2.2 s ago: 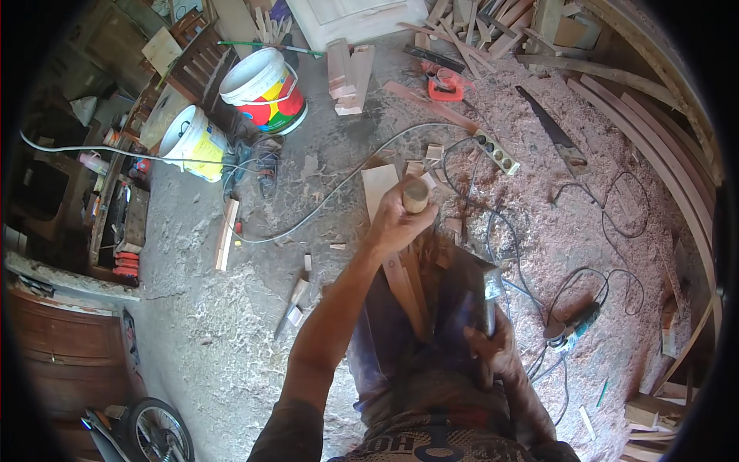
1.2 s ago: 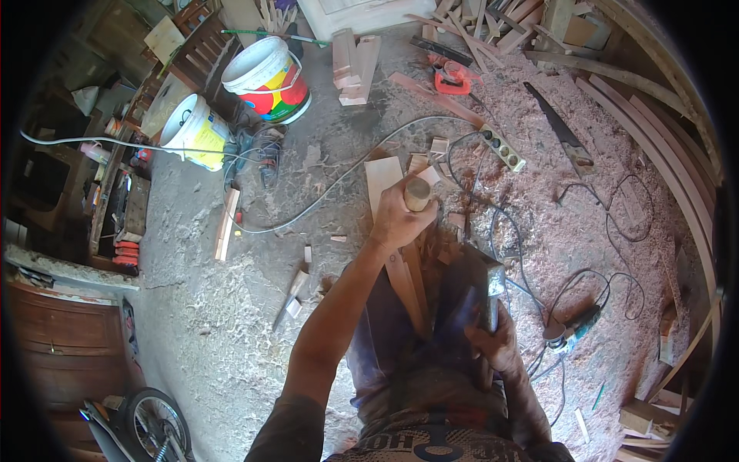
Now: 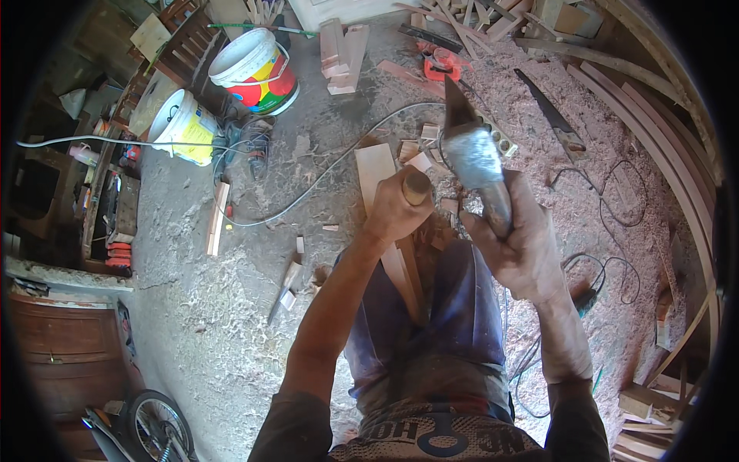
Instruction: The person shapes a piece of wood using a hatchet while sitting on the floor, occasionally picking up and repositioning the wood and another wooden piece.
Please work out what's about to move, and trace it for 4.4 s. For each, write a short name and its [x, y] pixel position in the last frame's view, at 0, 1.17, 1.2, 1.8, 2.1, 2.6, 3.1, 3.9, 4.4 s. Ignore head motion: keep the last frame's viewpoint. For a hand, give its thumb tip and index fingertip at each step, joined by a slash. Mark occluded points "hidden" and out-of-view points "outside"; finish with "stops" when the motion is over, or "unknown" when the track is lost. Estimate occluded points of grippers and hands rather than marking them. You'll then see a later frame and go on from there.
hatchet with wooden handle: [476, 162] [424, 203] [429, 202] [467, 217] [468, 219] [471, 209] [471, 181] [406, 189] [434, 186]
chisel with round wooden handle: [415, 189] [391, 182] [394, 183] [405, 181] [407, 180] [407, 170] [418, 188] [408, 188] [401, 187]
left hand: [431, 195]/[425, 180] [419, 197]/[412, 184] [418, 195]/[411, 184] [426, 186]/[417, 183] [427, 187]/[418, 183] [424, 182]/[422, 172] [435, 197]/[432, 186] [416, 218]/[412, 200] [428, 194]/[421, 175]
right hand: [473, 218]/[484, 185] [459, 247]/[459, 216] [460, 247]/[461, 217] [463, 263]/[465, 237] [461, 265]/[466, 238] [468, 260]/[472, 233] [480, 234]/[490, 208] [451, 238]/[452, 208] [461, 231]/[466, 200]

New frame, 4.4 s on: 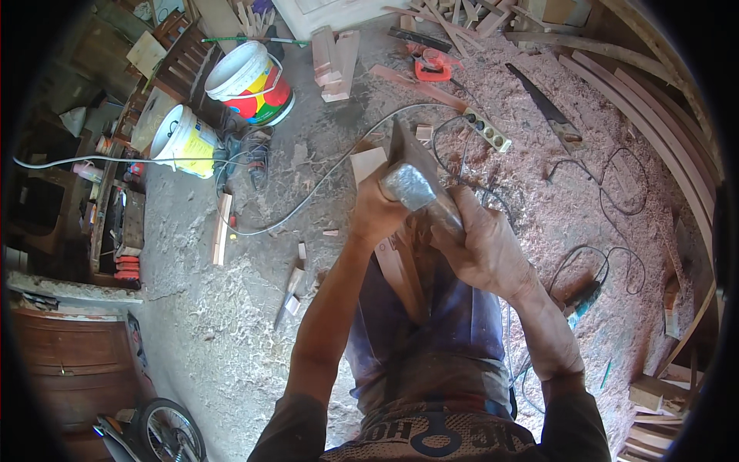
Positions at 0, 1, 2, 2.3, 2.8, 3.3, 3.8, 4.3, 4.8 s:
hatchet with wooden handle: [413, 187] [384, 210] [395, 202] [427, 186] [398, 181] [378, 195] [380, 198] [381, 202] [382, 214]
left hand: [413, 195]/[406, 177] [409, 225]/[403, 211] [401, 211]/[394, 188] [412, 196]/[407, 181] [405, 204]/[402, 190] [396, 213]/[388, 195] [390, 216]/[390, 205] [399, 218]/[394, 201] [401, 229]/[391, 212]
right hand: [443, 230]/[446, 199] [438, 244]/[437, 220] [444, 243]/[443, 215] [456, 230]/[462, 200] [442, 229]/[443, 199] [415, 232]/[416, 204] [423, 230]/[423, 207] [432, 240]/[433, 216] [423, 243]/[421, 222]

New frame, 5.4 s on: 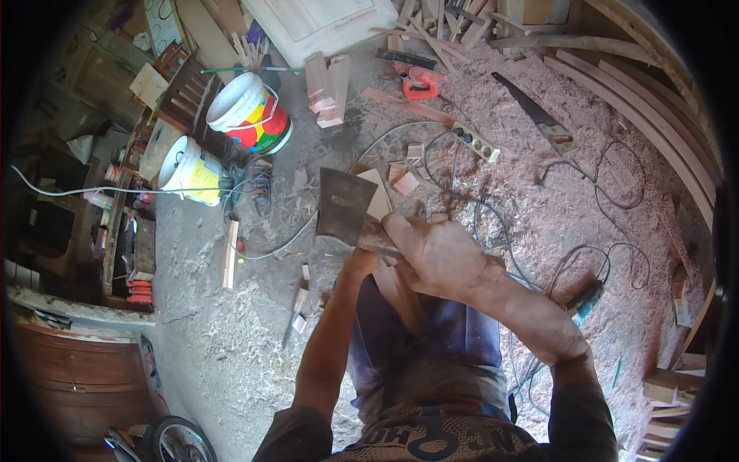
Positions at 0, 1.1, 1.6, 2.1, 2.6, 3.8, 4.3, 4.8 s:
hatchet with wooden handle: [350, 219] [356, 223] [373, 208] [364, 218] [371, 224] [362, 222] [370, 242] [416, 228]
left hand: [390, 241]/[381, 227] [387, 238]/[381, 223] [384, 228]/[377, 216] [395, 238]/[389, 225] [391, 240]/[382, 224] [390, 239]/[384, 227] [390, 255]/[383, 240] [405, 230]/[395, 218]
right hand: [406, 258]/[400, 231] [399, 245]/[390, 226] [412, 241]/[414, 221] [414, 247]/[412, 225] [407, 250]/[403, 229] [412, 253]/[408, 233] [411, 265]/[398, 239] [436, 247]/[430, 230]

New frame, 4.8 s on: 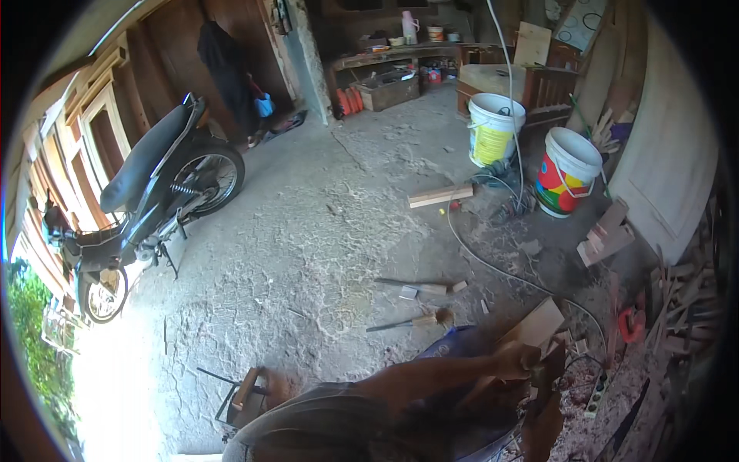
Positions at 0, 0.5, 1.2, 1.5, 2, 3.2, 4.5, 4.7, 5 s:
hatchet with wooden handle: [543, 383] [558, 412] outside outside outside outside hidden hidden hidden
chisel with round wooden handle: [529, 359] [566, 370] [532, 369] [522, 369] stops
notched wooden piece with a knot: [485, 381] [485, 381] [485, 381] [485, 381] [488, 383] [490, 360] [566, 335] [563, 327] [575, 273]
left hand: [527, 369]/[534, 356] [579, 379]/[577, 380] [499, 383]/[502, 376] [500, 372]/[498, 371] [500, 360]/[520, 340] [490, 350]/[496, 328] [496, 352]/[489, 332] [499, 337]/[491, 316] [513, 296]/[503, 270]
right hand: [532, 405]/[543, 394] [541, 394]/[558, 379] outside outside outside outside [590, 343]/[591, 349] [578, 344]/[573, 345] [478, 363]/[477, 367]

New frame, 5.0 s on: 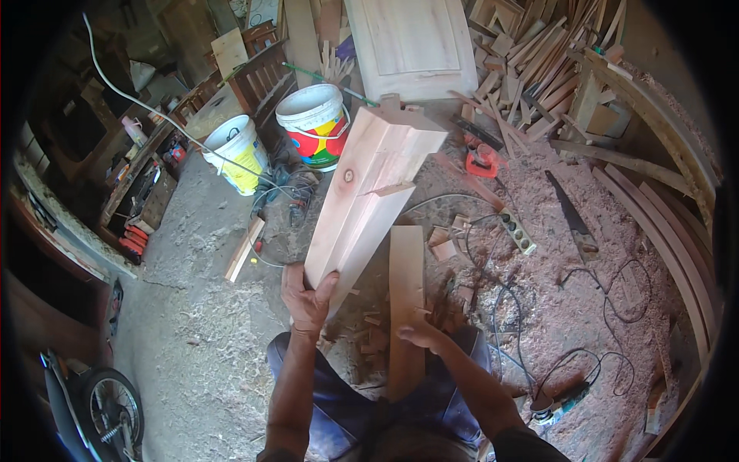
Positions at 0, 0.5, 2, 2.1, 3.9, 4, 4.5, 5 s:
hatchet with wooden handle: hidden hidden [495, 409] [495, 409] [510, 355] [493, 340] [496, 355] [493, 359]
chisel with round wooden handle: [444, 288] [444, 288] [444, 288] [444, 288] [494, 335] [472, 318] [433, 244] [450, 254]
notched wooden piece with a knot: [360, 208] [343, 299] [406, 313] [406, 317] [403, 330] stops
left hand: [343, 275]/[317, 264] [356, 318]/[341, 293] [408, 327]/[381, 314] [407, 331]/[379, 317] [473, 344]/[472, 332] [481, 337]/[480, 328] [447, 258]/[436, 242] [457, 267]/[453, 253]
right hand: [402, 326]/[407, 329] [487, 268]/[494, 257] [503, 392]/[509, 385] [498, 403]/[507, 395] [488, 375]/[501, 361] [474, 357]/[487, 343] [466, 371]/[474, 368] [464, 372]/[470, 370]

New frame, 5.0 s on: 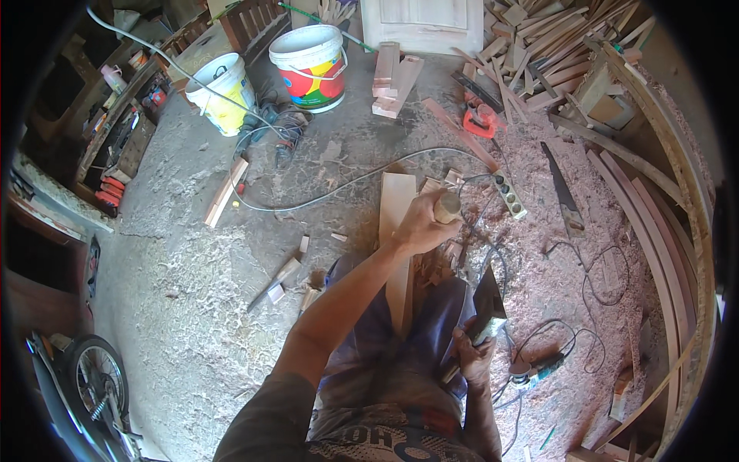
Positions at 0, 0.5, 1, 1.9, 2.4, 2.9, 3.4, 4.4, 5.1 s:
hatchet with wooden handle: [488, 320] [489, 316] [483, 299] [458, 213] [481, 181] [502, 174] [491, 176] [462, 297] [461, 298]
chisel with round wooden handle: [446, 208] [442, 208] [438, 209] [436, 217] [437, 209] [433, 218] [422, 218] [449, 206] [446, 199]
left hand: [459, 222]/[456, 207] [458, 221]/[453, 206] [451, 219]/[446, 206] [457, 222]/[451, 202] [450, 223]/[445, 210] [452, 229]/[449, 218] [448, 229]/[441, 225] [465, 217]/[458, 207] [461, 212]/[455, 201]
right hand: [458, 330]/[463, 328] [459, 328]/[466, 323] [454, 322]/[465, 309] [474, 259]/[480, 223] [498, 239]/[496, 214] [499, 238]/[511, 212] [493, 247]/[505, 212] [454, 327]/[463, 313] [453, 326]/[464, 311]

